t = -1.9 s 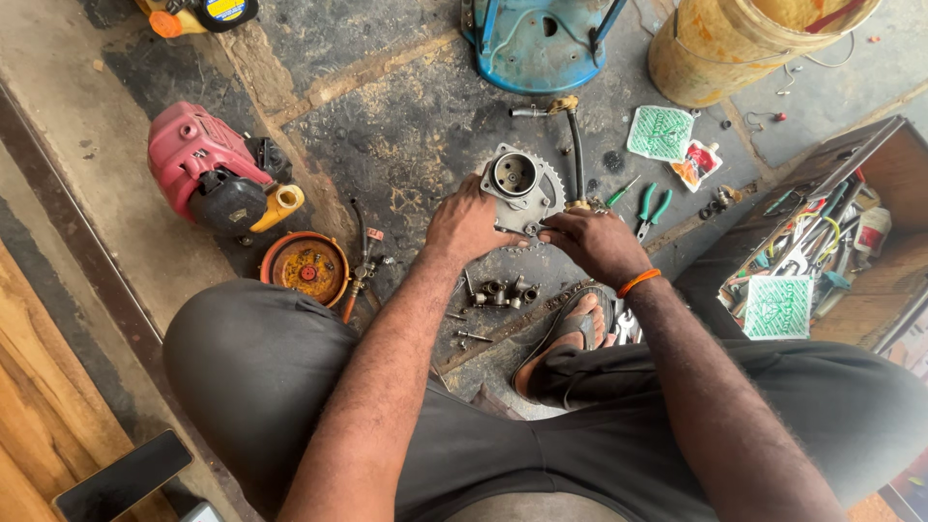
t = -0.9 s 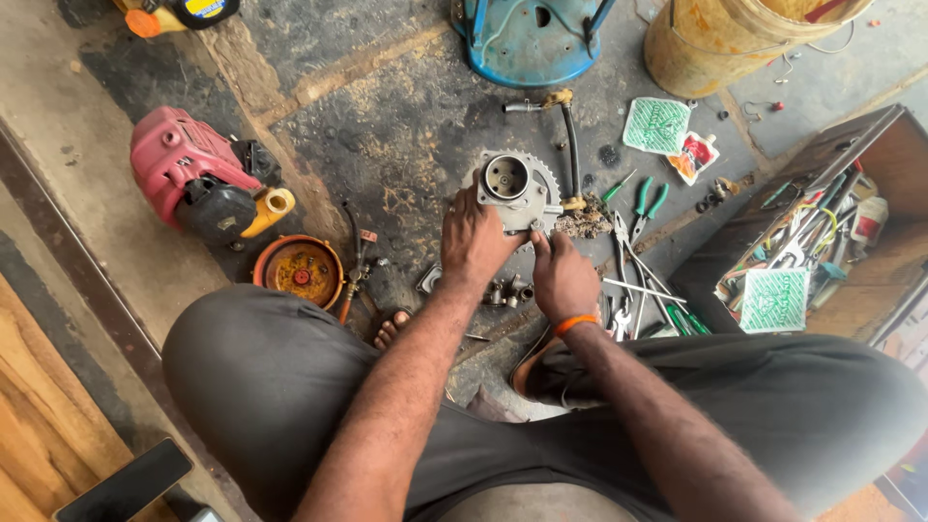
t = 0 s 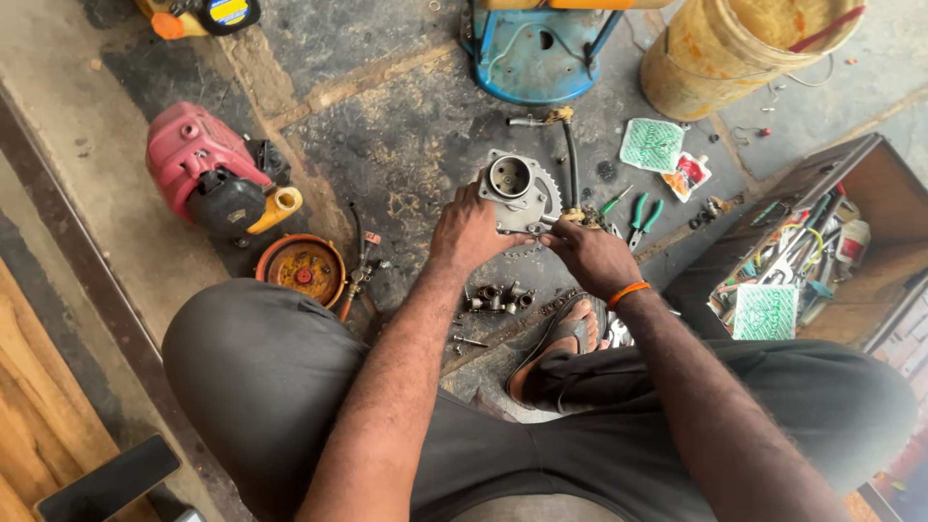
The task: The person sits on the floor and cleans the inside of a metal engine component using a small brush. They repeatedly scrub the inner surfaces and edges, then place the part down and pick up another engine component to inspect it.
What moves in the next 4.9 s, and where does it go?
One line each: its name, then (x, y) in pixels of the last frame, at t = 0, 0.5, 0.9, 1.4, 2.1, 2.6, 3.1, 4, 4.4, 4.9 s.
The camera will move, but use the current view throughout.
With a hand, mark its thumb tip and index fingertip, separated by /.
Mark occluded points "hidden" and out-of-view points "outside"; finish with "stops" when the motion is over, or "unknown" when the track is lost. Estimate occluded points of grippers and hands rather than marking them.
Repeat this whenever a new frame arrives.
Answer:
small metal wrench: (547, 233) (542, 241) (540, 246) (591, 225) (559, 234) (537, 241) (528, 245) (564, 243) (561, 244) (556, 243)
left hand: (531, 247)/(488, 171) (532, 253)/(487, 177) (530, 254)/(486, 178) (534, 239)/(482, 207) (481, 220)/(458, 220) (529, 206)/(473, 169) (538, 205)/(481, 204) (542, 215)/(509, 171) (541, 218)/(506, 183) (541, 221)/(518, 189)
right hand: (545, 239)/(557, 241) (539, 243)/(557, 247) (534, 247)/(550, 256) (584, 226)/(589, 230) (559, 235)/(560, 234) (537, 247)/(540, 242) (526, 232)/(511, 240) (570, 246)/(561, 254) stops

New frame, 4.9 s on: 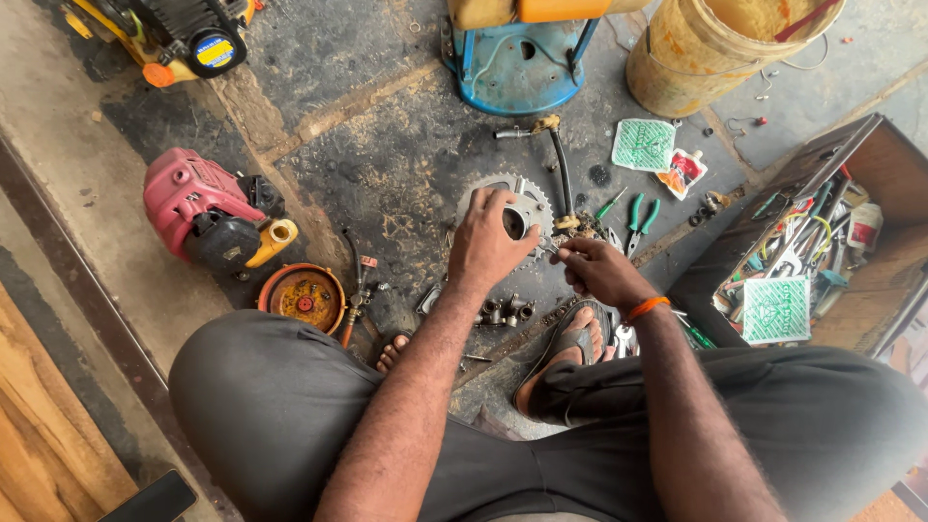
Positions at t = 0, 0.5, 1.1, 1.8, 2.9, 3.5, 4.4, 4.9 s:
grey metal engine housing: (513, 218) (512, 218) (510, 213) (516, 216) (495, 223) (504, 237) (500, 246) (491, 241)
small metal wrench: (552, 252) (541, 259) (547, 253) (549, 247) (540, 216) (539, 217) (535, 227) (526, 227)
left hand: (534, 232)/(509, 202) (531, 226)/(505, 204) (529, 222)/(501, 198) (534, 223)/(509, 205) (471, 281)/(450, 173) (503, 288)/(515, 179) (496, 288)/(508, 191) (490, 274)/(500, 188)
right hand: (562, 252)/(554, 266) (538, 247)/(525, 264) (552, 248)/(543, 275) (549, 239)/(549, 267) (540, 219)/(548, 218) (539, 224)/(540, 208) (535, 234)/(541, 217) (528, 228)/(533, 219)

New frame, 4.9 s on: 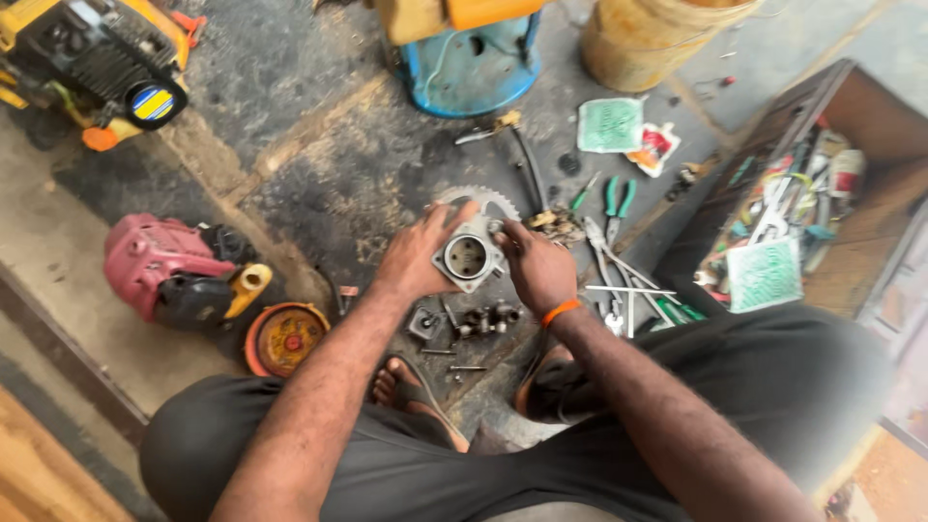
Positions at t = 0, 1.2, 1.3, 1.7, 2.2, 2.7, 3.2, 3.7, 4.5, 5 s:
grey metal engine housing: (468, 252) (467, 240) (469, 239) (477, 235) (475, 236) (478, 236) (482, 233) (480, 234) (487, 234) (490, 236)
small metal wrench: (502, 232) (502, 249) (504, 247) (504, 251) (513, 235) (511, 221) (516, 244) (524, 251) (527, 241) (528, 235)
left hand: (473, 285)/(469, 197) (482, 289)/(448, 180) (485, 286)/(447, 180) (493, 271)/(448, 178) (493, 282)/(451, 181) (496, 283)/(453, 183) (500, 274)/(453, 181) (496, 280)/(452, 183) (505, 281)/(457, 184) (505, 283)/(461, 186)
right hand: (503, 234)/(507, 222) (499, 248)/(502, 250) (500, 248)/(502, 258) (501, 252)/(490, 261) (509, 236)/(510, 228) (508, 232)/(507, 225) (507, 241)/(509, 255) (519, 252)/(518, 262) (525, 237)/(528, 238) (527, 233)/(527, 229)

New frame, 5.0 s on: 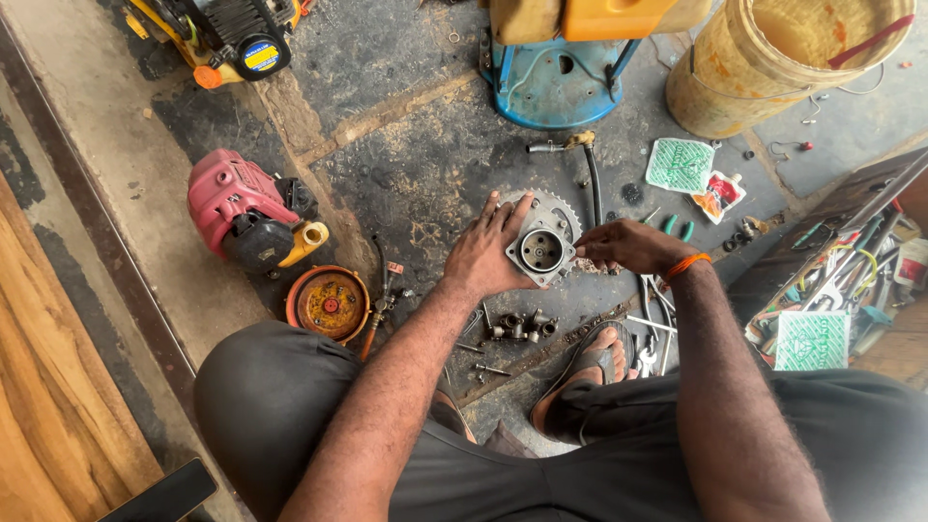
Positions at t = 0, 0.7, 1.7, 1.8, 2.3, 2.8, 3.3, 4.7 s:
small metal wrench: (577, 254) hidden (568, 246) (571, 244) (575, 235) (573, 229) (567, 229) (573, 245)
left hand: (545, 294)/(525, 191) (551, 272)/(515, 184) (537, 289)/(519, 187) stops
right hand: (578, 250)/(576, 248) (557, 250)/(551, 269) (566, 251)/(562, 243) (568, 247)/(563, 245) (575, 245)/(571, 241) (572, 243)/(565, 237) (567, 247)/(556, 234) (568, 259)/(575, 249)

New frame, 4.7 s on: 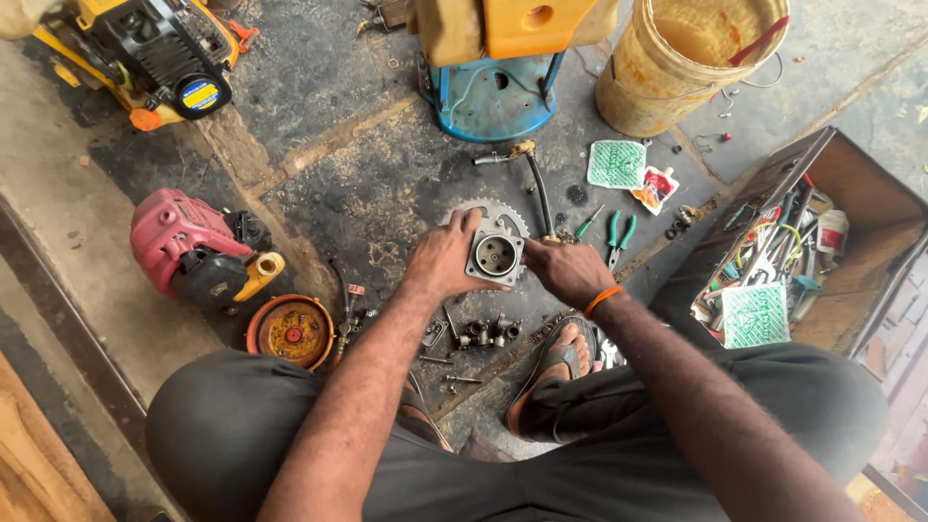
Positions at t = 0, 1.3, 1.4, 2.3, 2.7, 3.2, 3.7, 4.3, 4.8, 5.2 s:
right hand: (524, 260)/(530, 250) (527, 253)/(534, 254) (524, 252)/(531, 253) (517, 258)/(518, 252) (514, 257)/(515, 253) (514, 258)/(510, 248) (518, 256)/(516, 250) (516, 268)/(521, 254) (526, 269)/(521, 246) (520, 269)/(523, 255)

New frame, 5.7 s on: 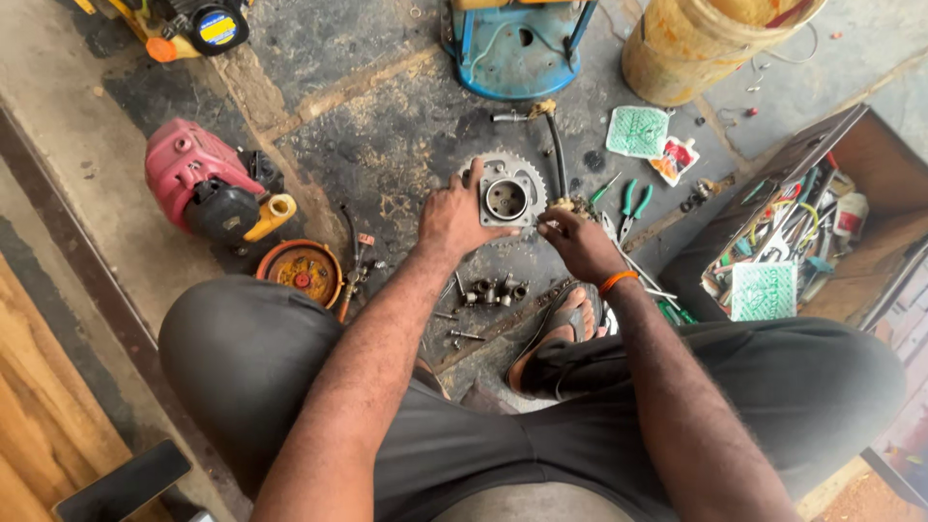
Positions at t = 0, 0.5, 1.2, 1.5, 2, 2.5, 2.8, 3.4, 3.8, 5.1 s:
small metal wrench: (541, 223) (539, 220) (536, 228) (537, 232) (546, 222) (544, 213) (542, 209) (545, 202) (539, 206) (545, 216)
left hand: (516, 237)/(471, 155) (513, 236)/(466, 159) (510, 242)/(469, 181) (515, 241)/(469, 184) (515, 241)/(463, 162) (532, 239)/(456, 178) (511, 244)/(472, 160) (517, 252)/(480, 168) (521, 247)/(486, 169) (533, 252)/(476, 180)
right hand: (541, 229)/(542, 221) (536, 223)/(536, 215) (535, 228)/(537, 241) (534, 234)/(540, 245) (546, 223)/(551, 220) (544, 218)/(549, 223) (541, 213)/(545, 220) (537, 205)/(544, 204) (531, 209)/(544, 213) (546, 220)/(551, 209)

